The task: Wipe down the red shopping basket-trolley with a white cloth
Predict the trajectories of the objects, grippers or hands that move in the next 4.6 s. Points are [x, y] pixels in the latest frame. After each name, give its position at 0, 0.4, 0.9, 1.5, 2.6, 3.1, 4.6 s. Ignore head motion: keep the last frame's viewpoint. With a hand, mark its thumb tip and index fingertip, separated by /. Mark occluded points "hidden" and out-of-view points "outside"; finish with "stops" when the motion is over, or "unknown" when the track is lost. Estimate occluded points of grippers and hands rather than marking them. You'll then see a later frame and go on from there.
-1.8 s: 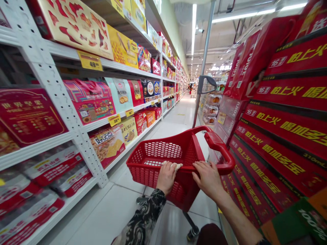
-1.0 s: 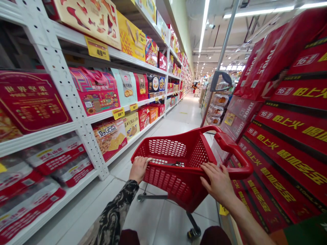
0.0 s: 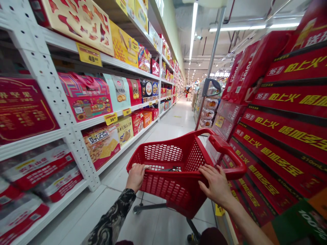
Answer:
red shopping basket-trolley: [181, 170] [185, 169] [188, 169] [192, 170] [204, 173] [197, 176] [187, 171]
white cloth: [143, 167] [161, 167] [180, 168] [194, 167] [207, 161] [201, 162] [148, 163]
left hand: [146, 167]/[147, 168] [165, 169]/[166, 167] [181, 170]/[183, 167] [196, 172]/[197, 165] [208, 164]/[204, 160] [202, 166]/[199, 161] [148, 167]/[152, 162]
right hand: [200, 179]/[198, 169] [199, 180]/[196, 168] [201, 179]/[197, 162] [199, 175]/[198, 160] [223, 159]/[216, 158] [215, 165]/[213, 155] [216, 166]/[213, 156]

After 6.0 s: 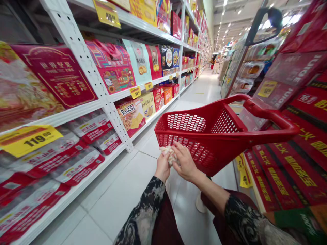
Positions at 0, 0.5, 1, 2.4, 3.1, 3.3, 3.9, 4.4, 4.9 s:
red shopping basket-trolley: [209, 135] [209, 135] [208, 128] [212, 132] [222, 135] stops
white cloth: [169, 154] [159, 128] [168, 142] [170, 144] [185, 152] [183, 138] [196, 136] [209, 142] [224, 144]
left hand: [173, 150]/[172, 148] [161, 151]/[160, 149] [163, 159]/[162, 154] [168, 161]/[166, 154] [180, 165]/[180, 153] [184, 163]/[182, 150] [192, 163]/[191, 148] [198, 165]/[198, 149] [204, 166]/[205, 150]
right hand: [173, 161]/[169, 148] [161, 135]/[155, 131] [166, 150]/[163, 149] [174, 151]/[169, 147] [187, 159]/[181, 154] [189, 150]/[182, 144] [203, 148]/[196, 141] [217, 153]/[210, 146] [233, 156]/[225, 148]

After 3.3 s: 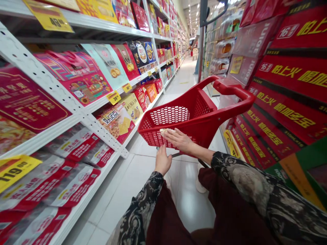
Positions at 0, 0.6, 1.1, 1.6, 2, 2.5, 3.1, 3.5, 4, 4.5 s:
red shopping basket-trolley: [188, 121] [189, 122] [189, 121] [189, 120] [187, 119] [186, 121] [180, 121] [179, 120] [176, 121] [180, 119]
white cloth: [164, 132] [175, 127] [188, 130] [200, 128] [194, 129] [173, 128] [161, 133] [148, 128] [142, 134] [146, 136]
left hand: [170, 155]/[167, 143] [177, 153]/[174, 140] [182, 153]/[180, 139] [187, 153]/[186, 138] [185, 154]/[184, 139] [174, 152]/[171, 139] [161, 149]/[156, 137] [152, 151]/[146, 139] [149, 153]/[144, 143] [150, 153]/[145, 143]
right hand: [172, 142]/[164, 138] [184, 137]/[175, 132] [197, 138]/[189, 133] [209, 137]/[201, 132] [203, 139]/[195, 135] [182, 137]/[173, 132] [168, 140]/[161, 137] [155, 137]/[147, 132] [149, 141]/[143, 138] [152, 143]/[146, 140]

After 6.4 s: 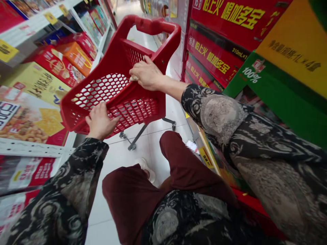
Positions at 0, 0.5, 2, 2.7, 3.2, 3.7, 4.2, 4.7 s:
red shopping basket-trolley: [123, 85] [128, 82] [122, 90] [121, 91] [122, 91] [124, 90] [123, 88] [118, 91]
white cloth: [133, 78] [127, 94] hidden hidden [124, 122] [122, 123] [137, 120] [142, 112]
left hand: [118, 116]/[104, 103] [127, 124]/[114, 111] [125, 128]/[117, 122] [126, 130]/[120, 121] [119, 133]/[116, 130] [126, 130]/[125, 131] [125, 129]/[126, 124] [124, 131]/[124, 120]
right hand: [134, 78]/[134, 81] [129, 91]/[135, 98] [131, 124]/[125, 120] [127, 129]/[120, 121] [130, 130]/[121, 123] [130, 132]/[120, 124] [140, 120]/[135, 117] [147, 115]/[141, 108]

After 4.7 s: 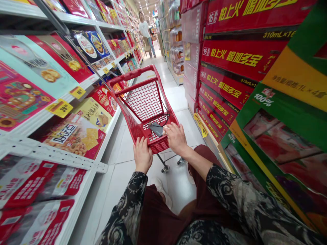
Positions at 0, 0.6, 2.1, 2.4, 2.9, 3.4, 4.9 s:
white cloth: [165, 131] [163, 131] [150, 138] [152, 135] [147, 136] [136, 146] [166, 142]
left hand: [149, 147]/[149, 138] [144, 147]/[141, 135] [140, 142]/[136, 133] [136, 141]/[133, 130] [135, 145]/[132, 137] [135, 157]/[128, 150] [159, 161]/[156, 145]
right hand: [169, 133]/[164, 128] [168, 133]/[163, 128] [152, 141]/[149, 137] [157, 138]/[153, 132] [152, 139]/[147, 133] [140, 155]/[132, 152] [172, 148]/[166, 146]

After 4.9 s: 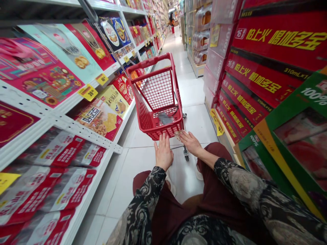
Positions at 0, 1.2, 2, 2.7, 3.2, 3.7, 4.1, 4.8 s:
red shopping basket-trolley: [158, 101] [158, 101] [158, 101] [157, 100] [157, 102] [156, 100] [152, 98] [150, 102]
white cloth: [177, 134] [166, 136] [145, 131] [148, 130] [163, 122] [173, 121] [173, 120] [171, 126]
left hand: [169, 151]/[168, 136] [162, 151]/[158, 137] [151, 148]/[142, 136] [155, 146]/[146, 133] [153, 139]/[148, 126] [159, 135]/[157, 128] [164, 138]/[159, 124] unknown
right hand: [183, 141]/[177, 138] [173, 143]/[167, 141] [151, 141]/[145, 136] [155, 137]/[149, 132] [168, 126]/[164, 120] [179, 122]/[172, 117] [178, 123]/[174, 121] [175, 124]/[172, 124]

